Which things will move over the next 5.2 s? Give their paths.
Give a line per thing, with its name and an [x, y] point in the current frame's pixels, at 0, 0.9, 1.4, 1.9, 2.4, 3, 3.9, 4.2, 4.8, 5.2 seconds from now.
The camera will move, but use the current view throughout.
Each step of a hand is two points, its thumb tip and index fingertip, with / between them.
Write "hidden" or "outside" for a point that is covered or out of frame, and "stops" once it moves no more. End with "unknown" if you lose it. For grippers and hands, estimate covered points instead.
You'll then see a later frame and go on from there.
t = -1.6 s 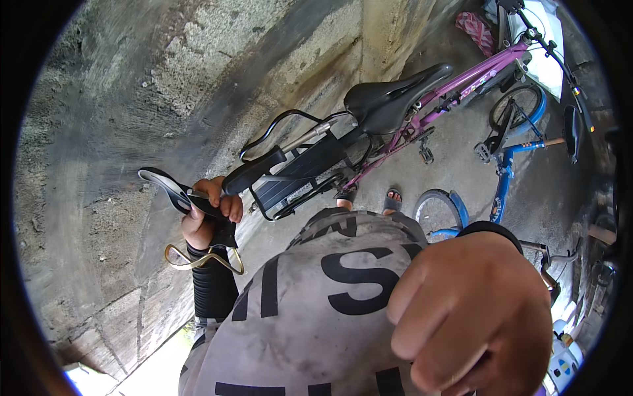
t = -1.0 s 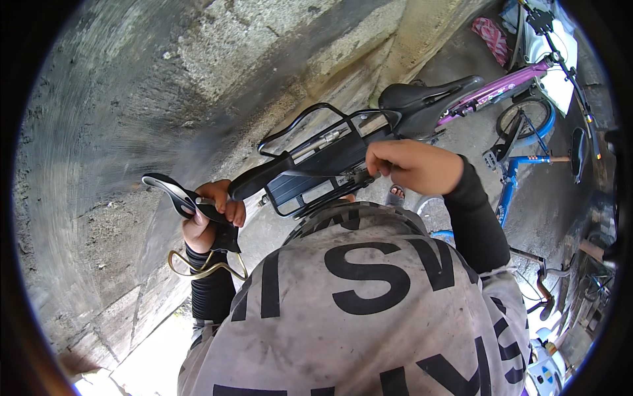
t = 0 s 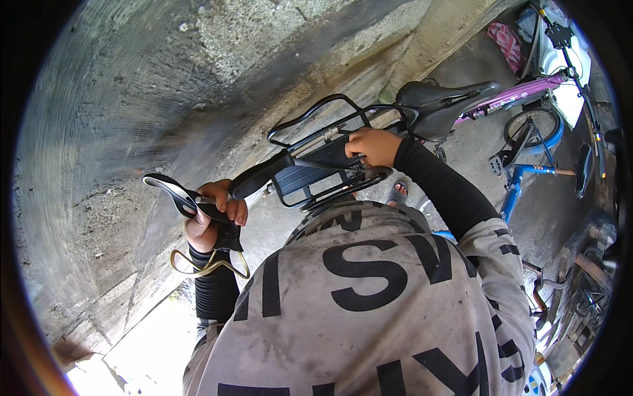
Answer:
black and gold bottle cages: [203, 227] [208, 213] [419, 161] [311, 101] [295, 160] [303, 162] hidden hidden hidden hidden
black-handled socket driver: [278, 163] [278, 163] [480, 180] [443, 231] [467, 186] [450, 193] [465, 215] [493, 212] [471, 178] [467, 149]
small metal T-bar wrench: [206, 200] [211, 187] [357, 209] [441, 221] [480, 226] [484, 241] [495, 262] [495, 258] [476, 190] [462, 156]
left hand: [197, 215]/[222, 210] [208, 207]/[231, 200] [430, 148]/[447, 160] [328, 101]/[320, 97] [293, 161]/[291, 149] [303, 154]/[307, 137] [521, 167]/[500, 176] [486, 201]/[484, 200] [468, 171]/[461, 162] [457, 131]/[456, 136]
right hand: [364, 159]/[353, 155] [404, 146]/[387, 117] [519, 191]/[506, 175] [449, 229]/[450, 221] [476, 211]/[470, 179] [470, 225]/[464, 177] [486, 241]/[476, 224] [501, 226]/[497, 211] [470, 180]/[469, 176] [472, 148]/[469, 144]

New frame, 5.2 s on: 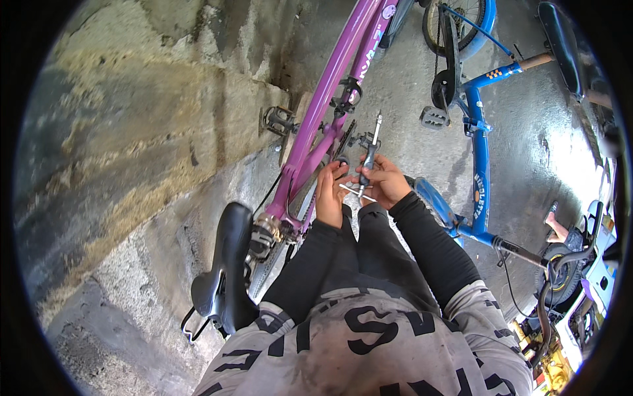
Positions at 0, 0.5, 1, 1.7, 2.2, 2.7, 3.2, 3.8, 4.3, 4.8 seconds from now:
black-handled socket driver: [371, 154] [341, 158] [331, 130] [332, 124] [335, 123] [331, 123] stops
small metal T-bar wrench: [357, 193] [330, 197] [317, 164] [314, 154] [324, 154] [310, 153] [327, 167] [321, 158] [319, 167] [321, 165]
left hand: [325, 174]/[338, 165] [342, 191]/[333, 173] [325, 157]/[321, 141] [324, 149]/[322, 132] [328, 149]/[328, 131] [320, 149]/[319, 132] [316, 147]/[313, 138] [310, 147]/[296, 136] [300, 156]/[307, 152] [308, 148]/[308, 146]
right hand: [365, 170]/[362, 160] [337, 175]/[333, 167] [327, 143]/[322, 136] [328, 134]/[323, 130] [332, 136]/[324, 129] [325, 132]/[322, 131] [331, 130]/[330, 135] [323, 130]/[323, 134] [328, 128]/[324, 126] [328, 123]/[323, 123]

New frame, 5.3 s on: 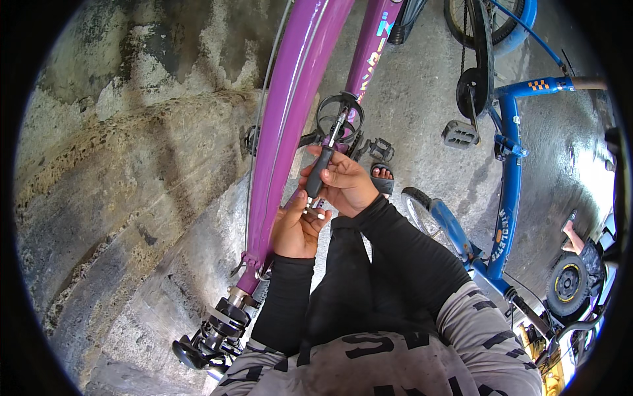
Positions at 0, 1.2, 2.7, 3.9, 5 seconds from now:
black-handled socket driver: [324, 157] [324, 159] [411, 217] [337, 219] [322, 162]
small metal T-bar wrench: [314, 212] [322, 214] outside hidden hidden
left hand: [298, 193]/[294, 185] [292, 199]/[308, 189] outside [231, 348]/[227, 341] outside/[290, 395]
right hand: [320, 164]/[312, 152] [319, 163]/[314, 151] [419, 215]/[396, 195] [336, 226]/[331, 215] [327, 166]/[322, 161]

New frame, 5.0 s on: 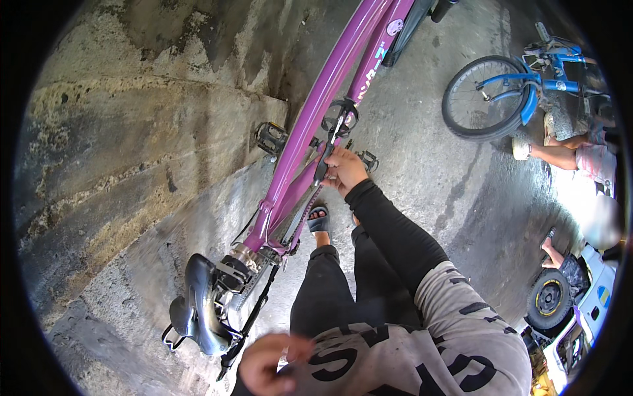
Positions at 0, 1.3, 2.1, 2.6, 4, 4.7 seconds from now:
left hand: [297, 369]/[293, 344] [323, 180]/[318, 163] [318, 170]/[320, 173] [315, 164]/[323, 176] [312, 159]/[324, 177] [311, 159]/[323, 179]
right hand: [331, 157]/[327, 153] [335, 153]/[328, 146] [333, 152]/[325, 140] [335, 146]/[328, 137] stops

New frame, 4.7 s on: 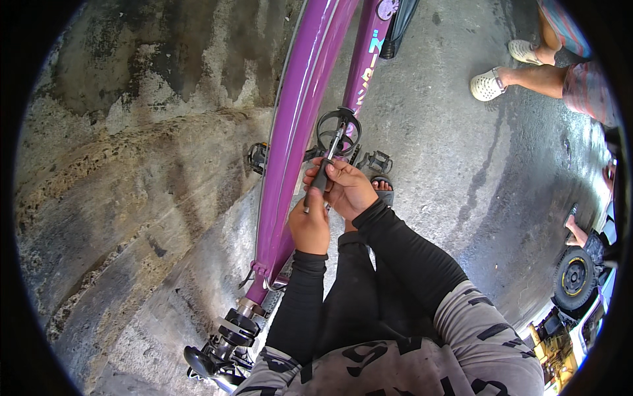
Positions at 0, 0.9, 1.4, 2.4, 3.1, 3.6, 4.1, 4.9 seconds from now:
left hand: [305, 189]/[322, 209] [305, 187]/[311, 197] [307, 193]/[314, 196] [301, 191]/[320, 201] [296, 191]/[318, 197] [316, 192]/[315, 195] stops

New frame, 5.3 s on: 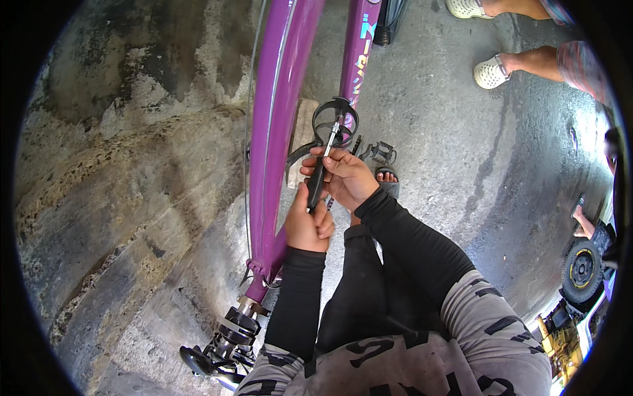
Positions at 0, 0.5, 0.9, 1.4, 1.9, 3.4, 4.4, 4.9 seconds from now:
left hand: [292, 187]/[317, 188] [316, 183]/[313, 187] [316, 184]/[307, 180] [306, 189]/[317, 189] [296, 187]/[310, 191] [312, 186]/[314, 189] [307, 189]/[317, 194] [313, 185]/[314, 187]
right hand: [326, 157]/[313, 152] [327, 155]/[313, 149] [325, 156]/[312, 150] [325, 154]/[313, 149] [327, 156]/[317, 152] [353, 139]/[335, 136] [344, 117]/[341, 117] [343, 117]/[343, 116]

